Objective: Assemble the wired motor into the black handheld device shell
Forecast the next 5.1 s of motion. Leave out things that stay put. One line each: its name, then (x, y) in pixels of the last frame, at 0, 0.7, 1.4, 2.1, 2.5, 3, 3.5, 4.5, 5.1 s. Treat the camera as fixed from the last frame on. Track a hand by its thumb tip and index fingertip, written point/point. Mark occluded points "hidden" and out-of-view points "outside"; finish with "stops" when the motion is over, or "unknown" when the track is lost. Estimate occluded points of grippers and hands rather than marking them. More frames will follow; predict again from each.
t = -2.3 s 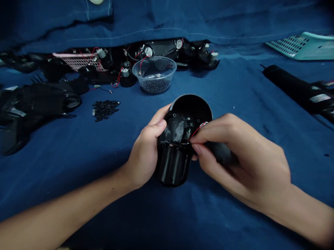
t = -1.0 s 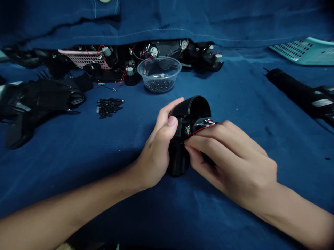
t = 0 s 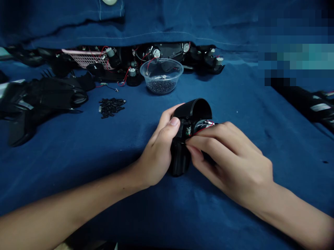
right hand: (191, 148)/(189, 148) (196, 143)/(192, 142) (192, 147)/(191, 148) (191, 145)/(190, 147) (190, 145)/(190, 147) (191, 144)/(188, 143) (190, 145)/(188, 144) (193, 146)/(192, 144) (187, 142)/(188, 145)

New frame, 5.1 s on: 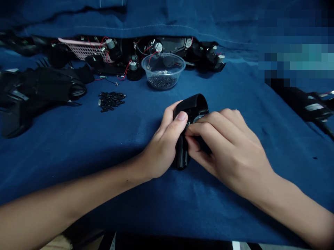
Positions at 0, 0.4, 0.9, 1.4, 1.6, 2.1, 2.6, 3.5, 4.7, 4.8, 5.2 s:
black oval cover with wired motor: (206, 147) (206, 147) (218, 154) (213, 158) (212, 156) (235, 174) (236, 176) (235, 179) (235, 176) (236, 176) (236, 179)
left hand: (182, 110)/(192, 102) (177, 108)/(190, 105) (178, 117)/(186, 107) (182, 121)/(191, 108) (183, 117)/(193, 107) (190, 117)/(195, 104) (182, 105)/(201, 102) (191, 121)/(198, 106) (192, 127)/(197, 106) (192, 127)/(196, 105) (190, 114)/(195, 106)
right hand: (189, 136)/(190, 139) (191, 135)/(189, 134) (214, 112)/(219, 96) (223, 101)/(206, 108) (214, 107)/(204, 105) (189, 126)/(189, 100) (187, 131)/(197, 91) (187, 132)/(196, 110) (209, 147)/(197, 132) (212, 147)/(198, 132) (221, 121)/(220, 114)

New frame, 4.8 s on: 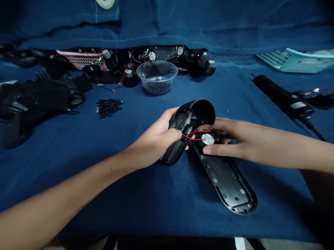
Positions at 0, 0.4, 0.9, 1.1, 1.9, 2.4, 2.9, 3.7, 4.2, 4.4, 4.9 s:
black curved device shell with battery compartment: (184, 131) (181, 130) (182, 129) (184, 127) (188, 123) (183, 127) (183, 127) (180, 126) (180, 124) stops
left hand: (184, 130)/(189, 108) (182, 118)/(188, 110) (179, 109)/(191, 102) (181, 112)/(192, 101) (181, 115)/(193, 97) (182, 134)/(185, 106) (188, 132)/(190, 110) (183, 126)/(187, 112) (180, 124)/(181, 101) (179, 123)/(180, 99) (184, 129)/(182, 101)
right hand: (204, 148)/(192, 133) (211, 123)/(211, 116) (192, 132)/(186, 129) (191, 134)/(186, 132) (189, 138)/(187, 136) (223, 110)/(221, 107) (214, 106)/(214, 103) (191, 133)/(195, 99) (187, 132)/(198, 95) (187, 131)/(198, 96) (186, 130)/(191, 103)

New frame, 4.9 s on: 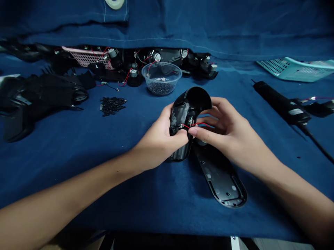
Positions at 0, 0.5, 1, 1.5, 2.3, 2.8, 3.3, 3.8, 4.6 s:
black curved device shell with battery compartment: (184, 124) (182, 122) (181, 122) (180, 120) (180, 118) (179, 118) (179, 119) (179, 120) (178, 122)
black oval cover with wired motor: (218, 169) (218, 169) (211, 164) (203, 165) (203, 151) stops
left hand: (188, 129)/(187, 102) (186, 128)/(184, 101) (188, 129)/(184, 105) (189, 128)/(183, 105) (184, 127)/(180, 102) (184, 126)/(181, 104) (183, 124)/(181, 104) (182, 125)/(180, 103) (182, 130)/(184, 108)
right hand: (190, 130)/(196, 105) (195, 133)/(199, 121) (197, 129)/(204, 123) (189, 137)/(189, 133) (198, 127)/(200, 122) (197, 126)/(199, 122) (196, 127)/(198, 122) (196, 128)/(198, 122) (198, 127)/(200, 123)

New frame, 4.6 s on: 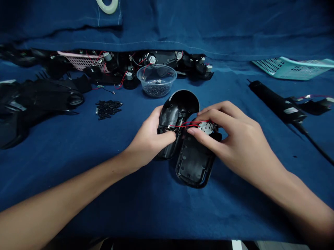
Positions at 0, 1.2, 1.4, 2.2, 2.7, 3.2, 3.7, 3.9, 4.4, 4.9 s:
left hand: (176, 132)/(178, 110) (178, 130)/(180, 111) (178, 130)/(180, 111) (175, 132)/(179, 115) (176, 132)/(179, 116) (176, 132)/(180, 112) (181, 132)/(181, 110) (179, 131)/(181, 112) (182, 129)/(180, 112) (170, 123)/(179, 114)

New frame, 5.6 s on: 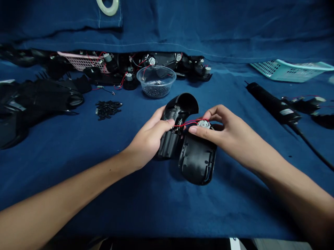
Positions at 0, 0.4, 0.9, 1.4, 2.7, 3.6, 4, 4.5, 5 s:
black curved device shell with battery compartment: (174, 126) (171, 127) (175, 125) (173, 126) (172, 128) (197, 147) stops
black oval cover with wired motor: (199, 151) (190, 142) (193, 135) (195, 137) (198, 139) (184, 123) (185, 123) (186, 120) (187, 122)
left hand: (173, 119)/(178, 106) (173, 118)/(178, 102) (176, 119)/(178, 101) (173, 125)/(178, 111) (177, 130)/(176, 119) (173, 109)/(181, 119) (173, 113)/(183, 122) (168, 123)/(174, 120) (174, 131)/(178, 120)
right hand: (188, 128)/(201, 120) (192, 133)/(192, 114) (205, 117)/(196, 109) (206, 110)/(198, 110) (204, 111)/(197, 110) (192, 133)/(179, 115) (198, 130)/(186, 117) (199, 125)/(186, 118) (201, 126)/(186, 116)

